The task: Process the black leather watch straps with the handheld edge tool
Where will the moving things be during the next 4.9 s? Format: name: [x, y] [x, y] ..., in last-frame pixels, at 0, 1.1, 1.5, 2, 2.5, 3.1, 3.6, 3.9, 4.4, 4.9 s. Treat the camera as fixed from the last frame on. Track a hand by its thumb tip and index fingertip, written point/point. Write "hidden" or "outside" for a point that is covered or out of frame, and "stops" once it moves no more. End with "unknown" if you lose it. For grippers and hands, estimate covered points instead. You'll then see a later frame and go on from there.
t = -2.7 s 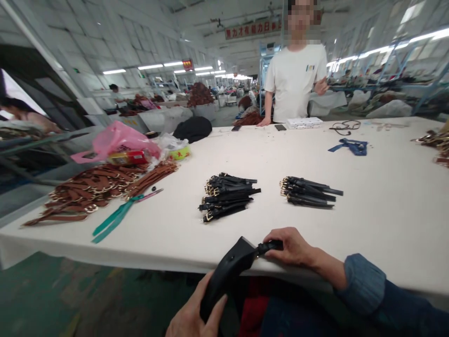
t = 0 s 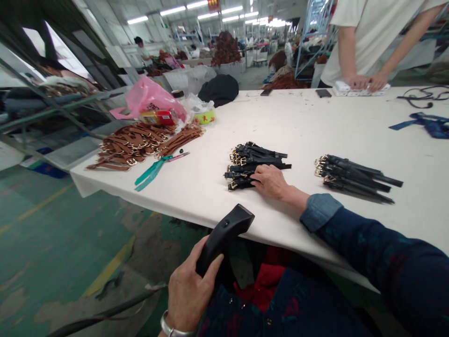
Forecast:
black handheld edge trimmer: [224, 235] [244, 223] [252, 214] [248, 218] [246, 221] [243, 221] [247, 219] [252, 212] [248, 219] [251, 210]
black leather strap with gold buckle: [251, 181] [289, 215] [291, 217] [292, 218] stops
left hand: [218, 255]/[209, 238] [233, 241]/[230, 215] [241, 231]/[237, 209] [238, 234]/[235, 212] [236, 237]/[234, 215] [233, 237]/[229, 216] [235, 235]/[235, 214] [244, 225]/[241, 207] [238, 234]/[235, 214] [242, 226]/[236, 208]
right hand: [252, 181]/[255, 183] [283, 220]/[278, 216] [285, 221]/[280, 216] [290, 222]/[285, 218] [282, 219]/[278, 218] [277, 213]/[278, 215] [275, 210]/[273, 209] [276, 207]/[275, 208] [282, 223]/[281, 217] [282, 223]/[282, 218]

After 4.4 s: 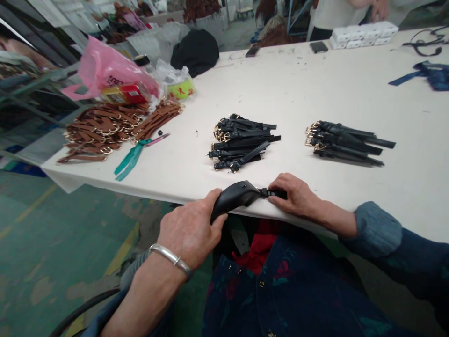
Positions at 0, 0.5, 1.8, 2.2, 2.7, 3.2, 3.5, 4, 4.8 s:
black handheld edge trimmer: [234, 198] [238, 188] [238, 191] [226, 198] [234, 188] [277, 174] [292, 180] [276, 184] [232, 201]
black leather strap with gold buckle: [279, 194] [278, 194] [279, 193] [281, 196] [281, 195] [272, 203] [276, 204] [275, 206] [286, 194]
left hand: [224, 213]/[220, 195] [228, 205]/[222, 188] [229, 207]/[223, 191] [216, 213]/[211, 197] [227, 204]/[220, 188] [265, 190]/[261, 170] [276, 193]/[275, 176] [265, 195]/[260, 178] [222, 217]/[219, 197]
right hand: [271, 197]/[270, 192] [272, 197]/[271, 193] [270, 197]/[269, 193] [273, 200]/[269, 196] [271, 201]/[268, 199] [263, 216]/[253, 209] [262, 219]/[253, 212] [265, 218]/[253, 211] [276, 200]/[270, 190]

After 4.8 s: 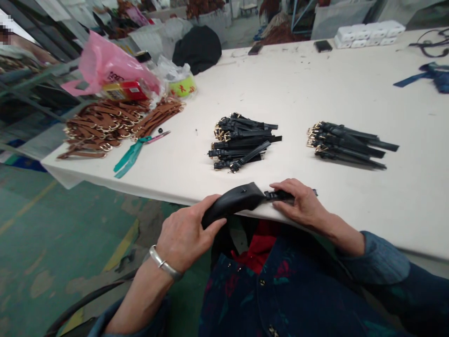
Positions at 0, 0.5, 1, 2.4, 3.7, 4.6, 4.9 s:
black handheld edge trimmer: [232, 201] [242, 197] [241, 196] [242, 193] [243, 202] [252, 194] [237, 207]
left hand: [221, 217]/[219, 197] [229, 210]/[232, 190] [228, 209]/[232, 189] [231, 208]/[229, 188] [232, 217]/[232, 198] [241, 208]/[239, 188] [228, 221]/[227, 201]
right hand: [276, 202]/[270, 191] [275, 199]/[268, 194] [276, 199]/[271, 195] [284, 196]/[278, 194] [285, 204]/[283, 198] stops

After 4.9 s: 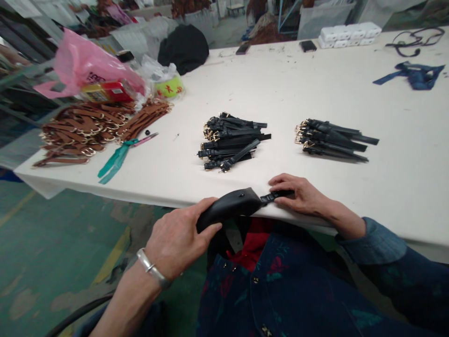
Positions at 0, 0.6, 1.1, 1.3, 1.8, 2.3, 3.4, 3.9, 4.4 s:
black handheld edge trimmer: [228, 206] [226, 202] [249, 191] [232, 192] [233, 210] [225, 206] hidden [189, 222] [195, 219]
black leather strap with gold buckle: [282, 194] [281, 193] [283, 191] [281, 194] [284, 198] [282, 202] [333, 135] hidden hidden
black leather strap with gold buckle: [241, 154] [241, 154] [241, 154] [241, 154] [241, 154] [241, 154] [241, 154] [237, 158] [253, 189]
left hand: [219, 221]/[217, 201] [218, 218]/[216, 198] [237, 208]/[234, 187] [223, 211]/[217, 192] [220, 229]/[217, 207] [217, 225]/[213, 205] unknown
right hand: [277, 202]/[270, 194] [276, 201]/[273, 194] [277, 200]/[272, 194] [277, 200]/[274, 194] [281, 205]/[272, 200] [284, 208]/[274, 200] [329, 139]/[327, 134] [240, 162]/[232, 160] [253, 193]/[244, 189]

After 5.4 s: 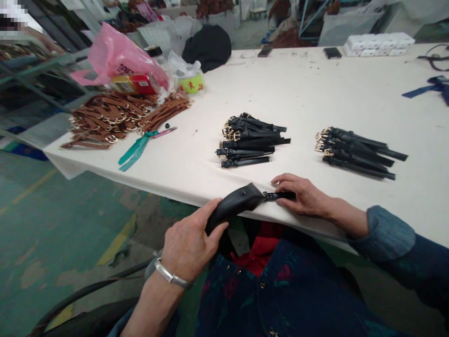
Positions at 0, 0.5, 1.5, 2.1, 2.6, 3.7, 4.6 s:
black handheld edge trimmer: [233, 204] [233, 208] [231, 208] [241, 199] [231, 205] [227, 202] [240, 199]
left hand: [222, 223]/[218, 202] [221, 226]/[219, 203] [219, 225]/[218, 201] [227, 217]/[224, 195] [221, 221]/[220, 200] [219, 217]/[215, 197] [230, 215]/[228, 193]
right hand: [279, 201]/[275, 197] [271, 199]/[267, 201] [264, 189]/[266, 191] [264, 184]/[264, 190] [272, 198]/[269, 198] [280, 201]/[274, 196] [280, 200]/[274, 196]

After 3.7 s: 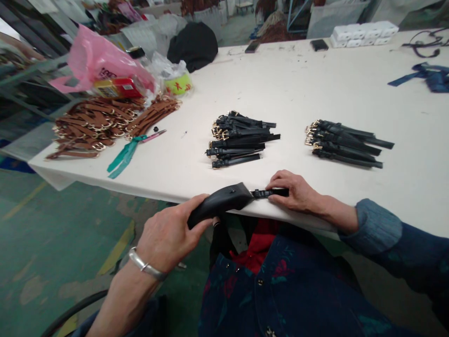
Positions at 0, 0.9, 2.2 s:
black handheld edge trimmer: [219, 202] [232, 198] [219, 202]
left hand: [211, 218]/[207, 198] [222, 214]/[220, 193] [209, 220]/[204, 200]

